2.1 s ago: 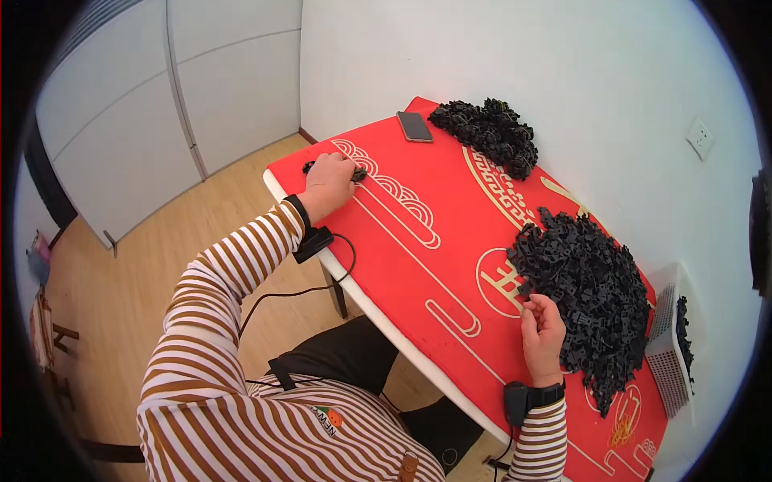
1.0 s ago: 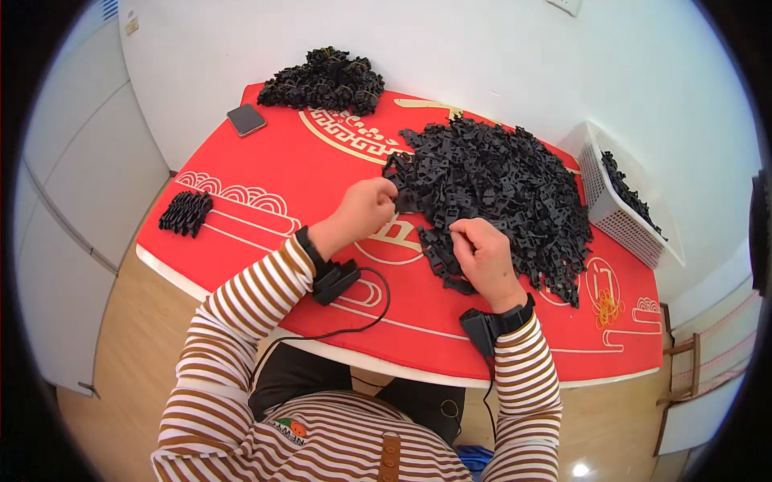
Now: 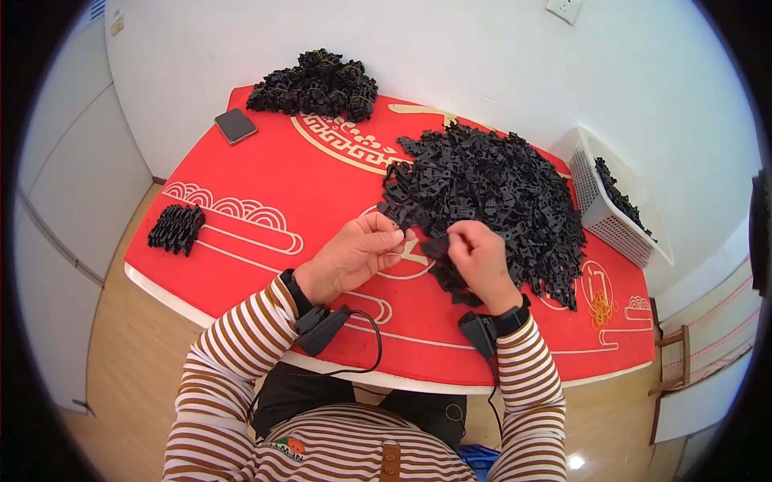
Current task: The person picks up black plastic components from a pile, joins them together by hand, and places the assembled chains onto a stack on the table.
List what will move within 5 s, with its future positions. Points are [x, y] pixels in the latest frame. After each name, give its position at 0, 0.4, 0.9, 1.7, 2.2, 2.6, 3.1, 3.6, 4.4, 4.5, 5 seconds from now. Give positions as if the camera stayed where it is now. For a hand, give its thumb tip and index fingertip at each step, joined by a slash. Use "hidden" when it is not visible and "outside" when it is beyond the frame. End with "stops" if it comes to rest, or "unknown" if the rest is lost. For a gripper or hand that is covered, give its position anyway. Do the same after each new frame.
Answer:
black plastic buckle piece: [403, 227] [408, 242] [415, 251] [409, 248] [407, 251] stops
black plastic buckle piece: [439, 245] [447, 244] [428, 262] [443, 243] [454, 245] [456, 240] [449, 247] [439, 255] [460, 236] [461, 234] [442, 252]
left hand: [394, 233]/[396, 226] [404, 249]/[410, 230] [416, 259]/[421, 244] [409, 258]/[423, 244] [411, 260]/[420, 241] [412, 263]/[419, 244] [413, 263]/[412, 256] [409, 258]/[415, 242] [412, 260]/[412, 250] stops
right hand: [451, 235]/[450, 231] [462, 235]/[454, 234] [431, 263]/[430, 252] [450, 247]/[443, 233] [451, 248]/[453, 236] [457, 248]/[444, 223] [449, 256]/[444, 234] [447, 256]/[441, 241] [464, 243]/[451, 230] [465, 239]/[453, 218] [441, 263]/[436, 241]

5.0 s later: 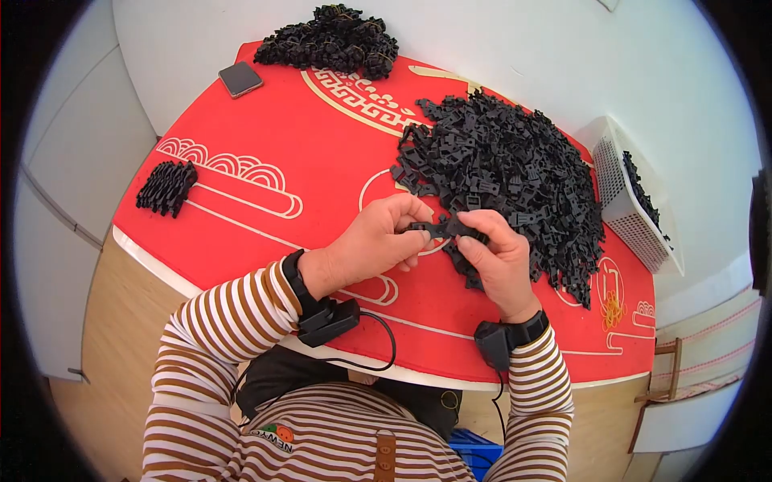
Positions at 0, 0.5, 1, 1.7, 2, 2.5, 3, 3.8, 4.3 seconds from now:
black plastic buckle piece: [464, 230] [455, 238] [460, 238] [465, 245] [480, 218] [460, 242] [461, 241] [466, 249] [467, 249]
left hand: [427, 235]/[430, 225] [428, 239]/[434, 228] [434, 244]/[440, 234] [427, 234]/[430, 227] [430, 231]/[431, 226] [430, 239]/[435, 230] [431, 245]/[439, 234] stops
right hand: [462, 243]/[459, 217] [454, 250]/[446, 228] [457, 249]/[452, 225] [466, 251]/[461, 231] [492, 228]/[487, 214] [460, 249]/[461, 235] [458, 247]/[458, 234] [466, 251]/[467, 228] [469, 250]/[470, 229]

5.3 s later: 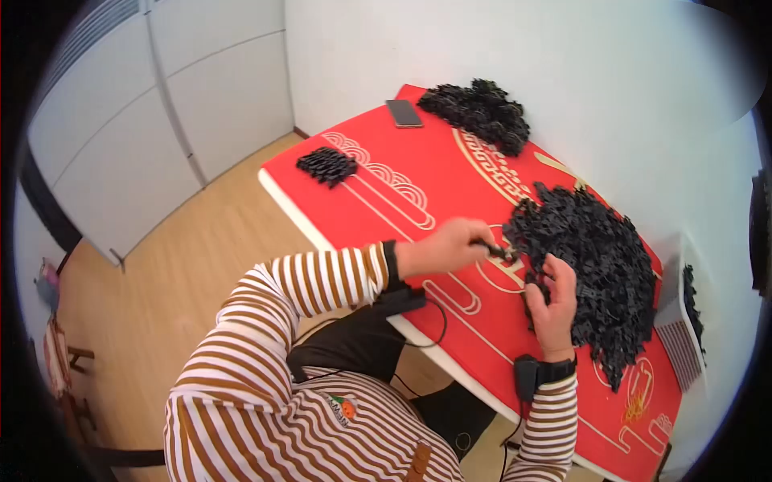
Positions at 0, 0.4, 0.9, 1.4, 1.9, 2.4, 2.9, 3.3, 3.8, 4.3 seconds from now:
black plastic buckle piece: [484, 245] [348, 169] [344, 170] [342, 180] stops
black plastic buckle piece: [502, 253] [361, 166] [354, 165] [358, 170] stops
left hand: [483, 255]/[490, 248] [350, 175]/[344, 172] [341, 178]/[336, 173] [492, 239]/[489, 223] [523, 260]/[538, 225] [523, 261]/[546, 209] [581, 269]/[600, 229] [590, 250]/[605, 223] [542, 261]/[556, 236] [509, 253]/[513, 250]
right hand: [531, 288]/[547, 261] [537, 284]/[539, 273] [549, 284]/[549, 277] [569, 283]/[568, 276] [566, 289]/[566, 282] [527, 313]/[547, 264] [595, 268]/[610, 244] [634, 266]/[635, 256] [537, 334]/[545, 300] [579, 254]/[582, 252]

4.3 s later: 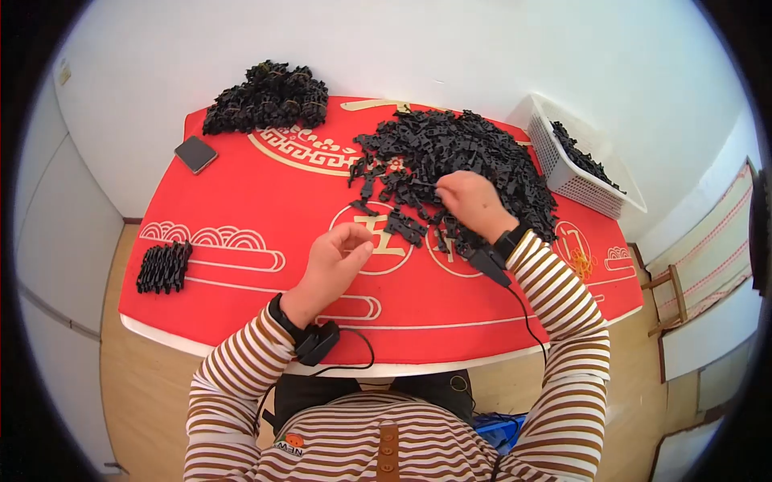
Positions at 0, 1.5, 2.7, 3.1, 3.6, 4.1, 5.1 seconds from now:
black plastic buckle piece: hidden [418, 236] [407, 248] [398, 263] [397, 263] [400, 263] [406, 265]
left hand: [370, 246]/[372, 239] [373, 261]/[378, 244] [375, 262]/[379, 251] [377, 265]/[380, 258] [376, 265]/[381, 253] [379, 270]/[385, 258] [381, 272]/[387, 265]
right hand: [440, 192]/[443, 188] [430, 244]/[421, 230] [419, 241]/[402, 243] [408, 264]/[406, 255] [406, 270]/[408, 260] stops

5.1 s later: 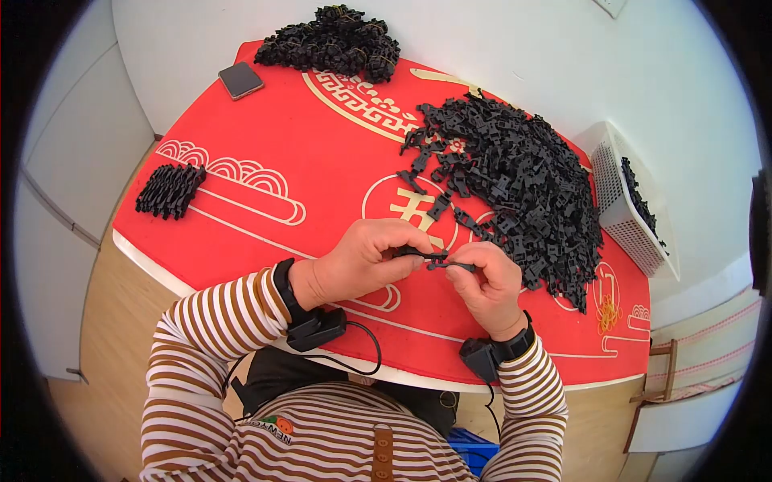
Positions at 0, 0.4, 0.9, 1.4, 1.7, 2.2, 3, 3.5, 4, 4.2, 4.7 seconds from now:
black plastic buckle piece: [417, 252] [411, 255] [417, 257] [413, 260] [409, 267] [410, 260] [187, 189] [190, 207] stops
black plastic buckle piece: [455, 265] [453, 260] [450, 257] [447, 268] [446, 274] [445, 265] [196, 176] [202, 178] stops
black plastic buckle piece: hidden hidden hidden hidden hidden hidden hidden [420, 191] [438, 166] [423, 179] [426, 204]
left hand: [418, 262]/[427, 256] [417, 267]/[426, 259] [424, 268]/[430, 257] [418, 273]/[424, 262] [413, 278]/[419, 271] [415, 269]/[422, 261] [188, 197]/[184, 192] [309, 194]/[304, 184] [430, 180]/[433, 172] [413, 180]/[418, 188] [413, 211]/[420, 203]
right hand: [448, 269]/[457, 261] [445, 264]/[455, 255] [440, 261]/[443, 250] [438, 274]/[436, 265] [436, 282]/[436, 277] [441, 273]/[440, 266] [441, 264]/[435, 247] [512, 222]/[504, 215] [503, 232]/[497, 225] [491, 235]/[487, 228] [445, 208]/[436, 198]

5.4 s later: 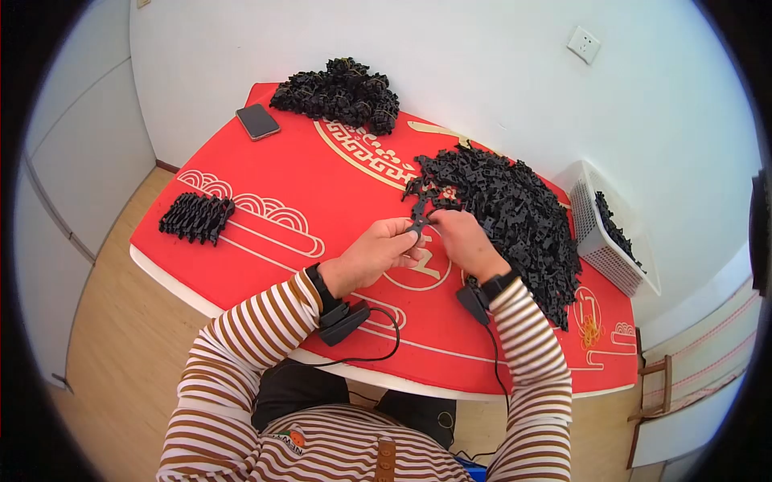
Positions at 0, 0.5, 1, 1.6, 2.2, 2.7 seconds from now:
black plastic buckle piece: [416, 227] [435, 265] [432, 270] [436, 272] [430, 271] [429, 273]
black plastic buckle piece: hidden [473, 262] [463, 269] [472, 268] [459, 279] [460, 279]
left hand: [416, 233]/[424, 234] [432, 271]/[440, 270] [434, 275]/[441, 278] [433, 279]/[443, 278] stops
right hand: [437, 228]/[432, 221] [472, 268]/[470, 254] [463, 279]/[464, 272] [468, 275]/[469, 266] [455, 283]/[458, 275] [453, 285]/[457, 276]

